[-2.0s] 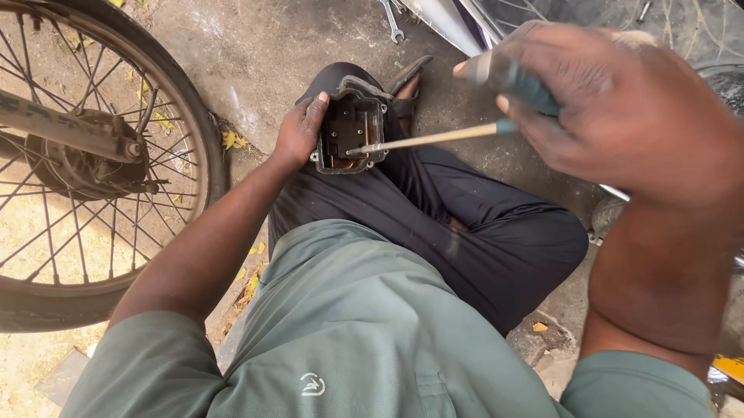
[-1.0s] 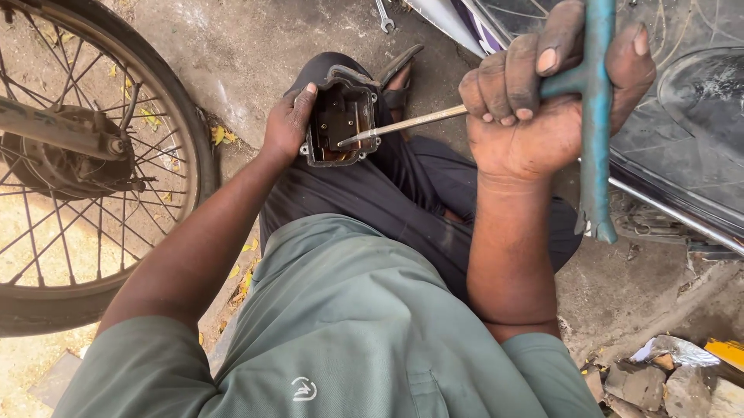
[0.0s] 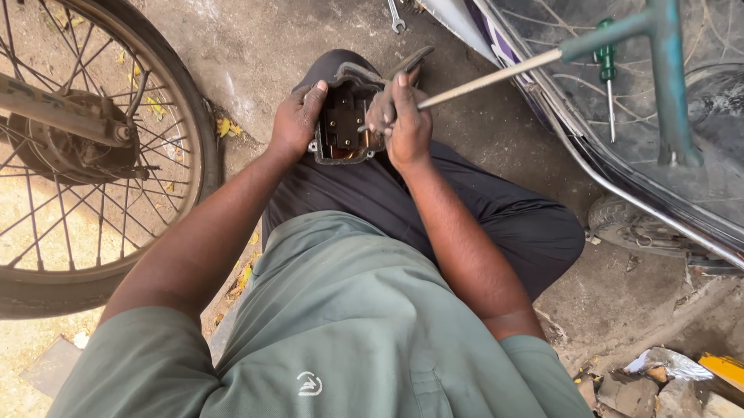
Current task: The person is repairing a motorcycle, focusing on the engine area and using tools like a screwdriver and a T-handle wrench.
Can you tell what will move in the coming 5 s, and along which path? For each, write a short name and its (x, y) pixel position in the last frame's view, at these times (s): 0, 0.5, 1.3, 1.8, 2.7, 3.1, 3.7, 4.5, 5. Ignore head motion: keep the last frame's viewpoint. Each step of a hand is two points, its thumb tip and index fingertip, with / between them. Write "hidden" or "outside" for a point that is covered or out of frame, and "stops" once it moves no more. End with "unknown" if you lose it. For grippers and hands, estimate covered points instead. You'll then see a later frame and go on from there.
dark metal engine valve cover: (345, 121) (345, 122) (351, 120) (350, 122) (363, 125) (365, 129) (364, 134) (372, 139) (357, 129)
teal T-handle wrench: (552, 56) (501, 54) (490, 12) (484, 44) (522, 81) (520, 86) (549, 118) (560, 126) (516, 44)
left hand: (321, 85)/(319, 92) (322, 85)/(318, 91) (322, 85)/(317, 91) (323, 85)/(323, 94) (338, 89)/(333, 108) (344, 91)/(336, 111) (349, 100)/(343, 116) (360, 101)/(350, 112) (339, 91)/(334, 100)
right hand: (405, 79)/(393, 119) (387, 73)/(379, 110) (408, 59)/(451, 10) (492, 43)/outside (623, 87)/(586, 84) (607, 58)/(581, 58) (647, 108)/(628, 124) (604, 24)/outside outside

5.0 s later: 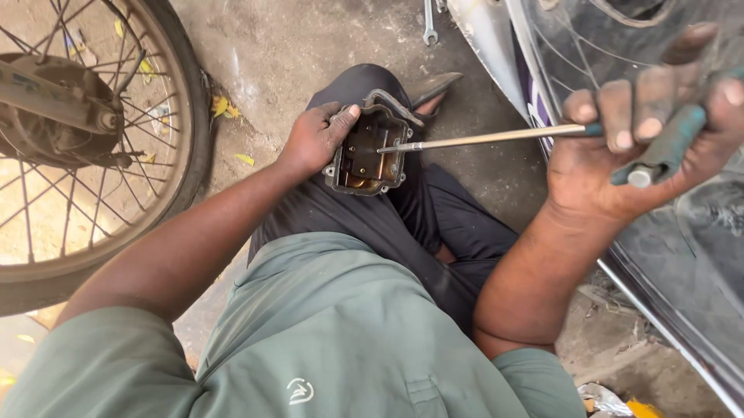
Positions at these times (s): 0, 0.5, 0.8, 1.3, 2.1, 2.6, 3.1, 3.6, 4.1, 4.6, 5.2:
dark metal engine valve cover: (370, 151) (354, 140) (353, 139) (352, 142) (353, 148) (353, 148) (354, 148) (353, 148) (352, 148) (351, 148) (346, 150)
teal T-handle wrench: (572, 129) (526, 178) (475, 141) (530, 121) (527, 125) (521, 108) (517, 99) (531, 106) (529, 107) (529, 105) (443, 88)
left hand: (358, 110)/(350, 114) (335, 104)/(333, 104) (333, 103)/(336, 109) (330, 102)/(333, 110) (334, 110)/(331, 113) (334, 109)/(333, 117) (335, 110)/(333, 116) (333, 110)/(331, 115) stops
right hand: outside/(695, 57) outside (639, 111)/(538, 81) (584, 119)/(576, 89) (677, 119)/(595, 103) (654, 111)/(568, 103) (656, 108)/(567, 107) (684, 108)/(588, 114) (680, 108)/(592, 113) (680, 107)/(595, 111) (359, 116)/(352, 107)

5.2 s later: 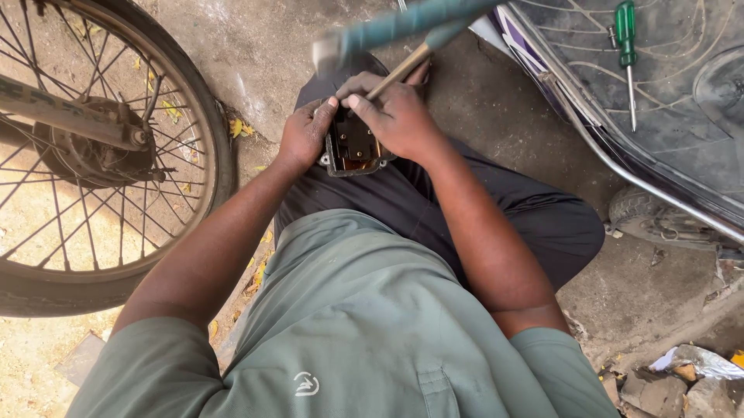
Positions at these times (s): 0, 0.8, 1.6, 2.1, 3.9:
dark metal engine valve cover: (355, 135) (355, 134) (356, 136) (357, 136) (377, 147)
teal T-handle wrench: (427, 46) (453, 26) (439, 30) (429, 29) (543, 28)
left hand: (331, 100)/(333, 103) (330, 101)/(333, 107) (331, 101)/(332, 106) (332, 102)/(333, 108) (361, 114)/(349, 136)
right hand: (352, 93)/(346, 87) (357, 73)/(359, 81) (352, 83)/(356, 90) (349, 86)/(355, 88) outside

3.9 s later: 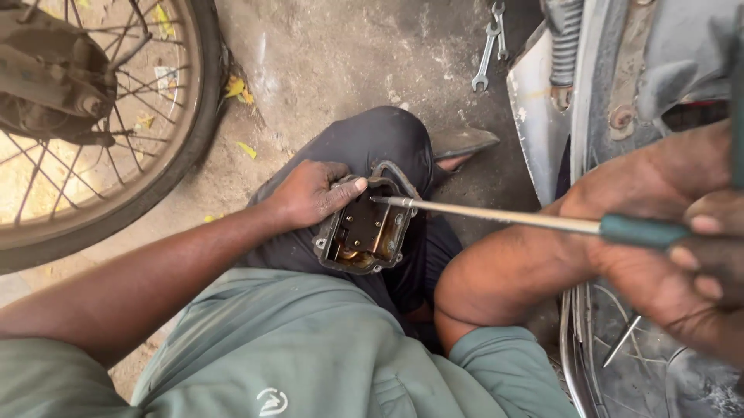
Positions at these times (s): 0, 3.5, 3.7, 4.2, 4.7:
dark metal engine valve cover: (367, 224) (405, 225) (399, 222) (403, 218) (403, 211)
teal T-handle wrench: (593, 226) hidden (503, 211) (596, 254) (581, 217)
left hand: (363, 186)/(343, 196) (436, 195)/(446, 178) (439, 191)/(443, 174) (426, 193)/(438, 178) (421, 205)/(440, 195)

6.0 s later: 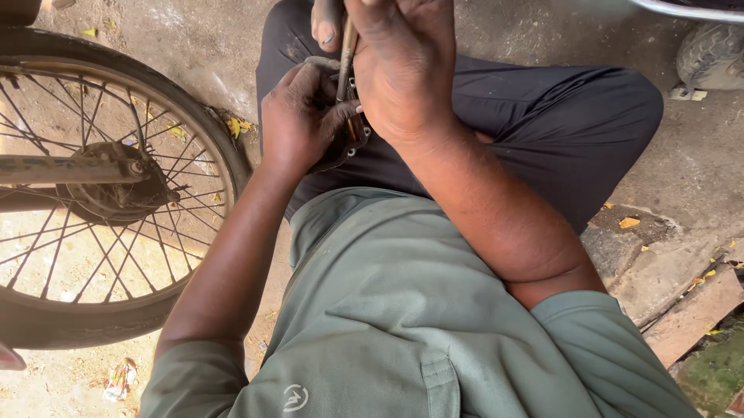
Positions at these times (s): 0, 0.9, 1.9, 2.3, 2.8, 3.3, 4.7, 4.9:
dark metal engine valve cover: (336, 120) (338, 125) (314, 121) (316, 126) (327, 130) (324, 125) hidden (319, 122)
teal T-handle wrench: (349, 41) (353, 36) (292, 49) (286, 51) (281, 76) (312, 62) (310, 93) (310, 54)
left hand: (359, 105)/(333, 87) (357, 108)/(350, 91) (338, 134)/(339, 118) (338, 139)/(334, 121) (336, 143)/(335, 118) (342, 138)/(317, 110) (342, 140)/(328, 107) (346, 137)/(324, 101)
right hand: outside/(354, 26) outside/(358, 6) (315, 65)/(280, 45) (303, 72)/(272, 47) (290, 68)/(262, 50) (310, 40)/(297, 70) (342, 61)/(268, 23) (343, 77)/(296, 45)

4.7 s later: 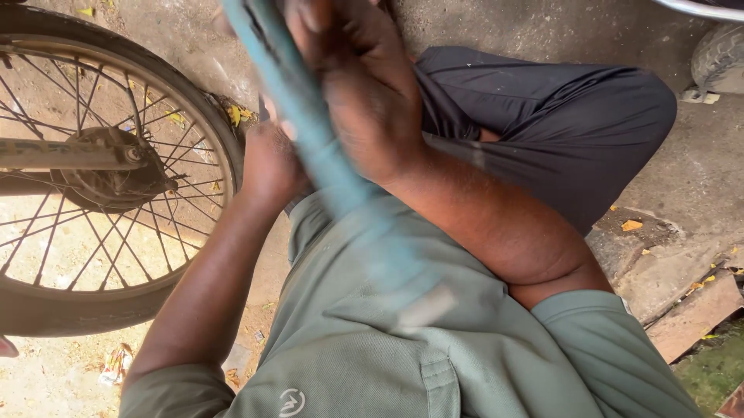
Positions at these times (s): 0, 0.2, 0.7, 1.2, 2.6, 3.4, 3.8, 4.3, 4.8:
teal T-handle wrench: (296, 93) (297, 52) (294, 89) (273, 84) (258, 98) (254, 112) (275, 98) (259, 105) (244, 55)
left hand: (335, 138)/(321, 105) (339, 136)/(317, 99) (326, 146)/(324, 121) (329, 149)/(332, 120) (308, 119)/(300, 99) (312, 119)/(296, 96) (303, 112)/(294, 94) (303, 120)/(291, 100) (305, 124)/(290, 85)
right hand: (330, 61)/(255, 20) (330, 77)/(284, 42) (308, 70)/(245, 64) (291, 40)/(267, 81) (223, 78)/(222, 24) (251, 43)/(238, 45) (252, 64)/(233, 28) (236, 76)/(236, 42) (211, 98)/(229, 75)

